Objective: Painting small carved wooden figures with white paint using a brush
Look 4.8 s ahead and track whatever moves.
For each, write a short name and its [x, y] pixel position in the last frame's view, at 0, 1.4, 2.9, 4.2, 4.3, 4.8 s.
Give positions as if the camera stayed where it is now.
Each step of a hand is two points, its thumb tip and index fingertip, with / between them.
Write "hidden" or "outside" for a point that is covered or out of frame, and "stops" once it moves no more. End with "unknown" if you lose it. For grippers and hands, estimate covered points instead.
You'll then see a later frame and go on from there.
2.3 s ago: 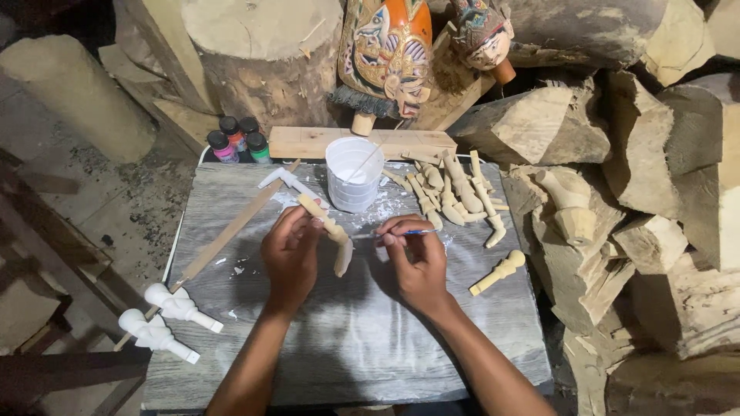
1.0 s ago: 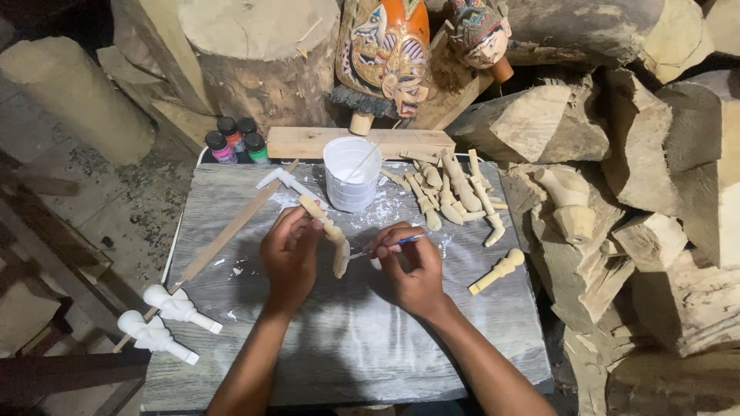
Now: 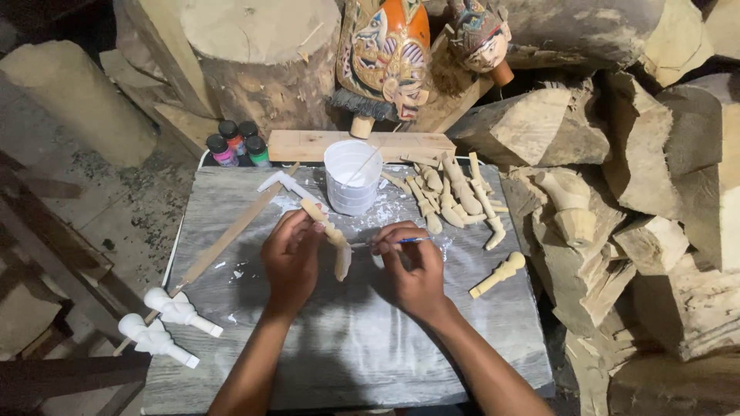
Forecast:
thin blue paintbrush: [388, 242] [386, 257] hidden [378, 150] [381, 154] [387, 178]
right hand: [382, 242]/[388, 242] [369, 258]/[378, 259] [350, 164]/[345, 163] [375, 155]/[384, 142] [377, 160]/[388, 147] [386, 176]/[387, 173]

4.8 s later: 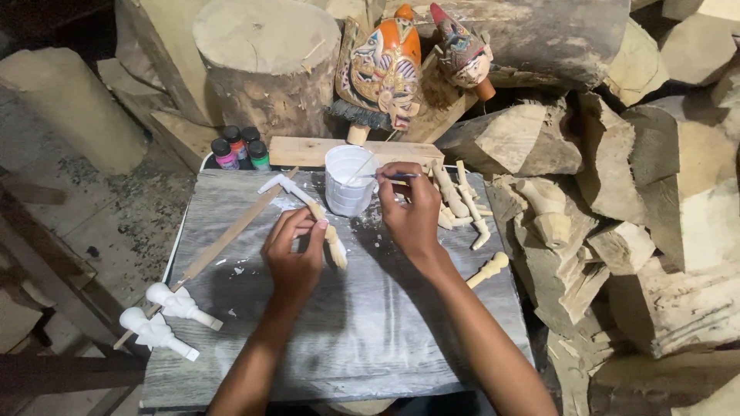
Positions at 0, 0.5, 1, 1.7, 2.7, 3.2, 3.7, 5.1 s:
thin blue paintbrush: [387, 177] [410, 187] [397, 224] [391, 238] stops
left hand: [321, 220]/[314, 208] [323, 220]/[315, 209] [322, 220]/[313, 208] [334, 224]/[329, 215] [332, 223]/[325, 211] stops
right hand: [387, 176]/[388, 172] [400, 182]/[414, 183] [398, 223]/[413, 215] [386, 242]/[401, 221] [384, 242]/[395, 229] [384, 244]/[395, 230] [386, 244]/[396, 230] [383, 246]/[393, 235]

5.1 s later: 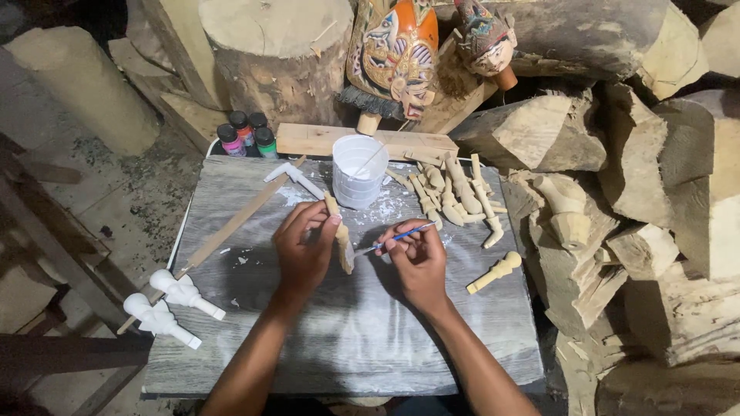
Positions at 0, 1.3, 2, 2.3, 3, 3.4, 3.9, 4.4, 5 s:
thin blue paintbrush: [395, 238] [396, 238] [394, 243] [395, 237] [391, 251] [393, 248] [391, 253] stops
right hand: [389, 241]/[400, 231] [393, 240]/[404, 232] [388, 246]/[401, 238] [393, 237]/[404, 231] [386, 252]/[398, 244] [388, 247]/[399, 243] [385, 252]/[397, 247] [384, 257]/[396, 253] [383, 254]/[395, 253]

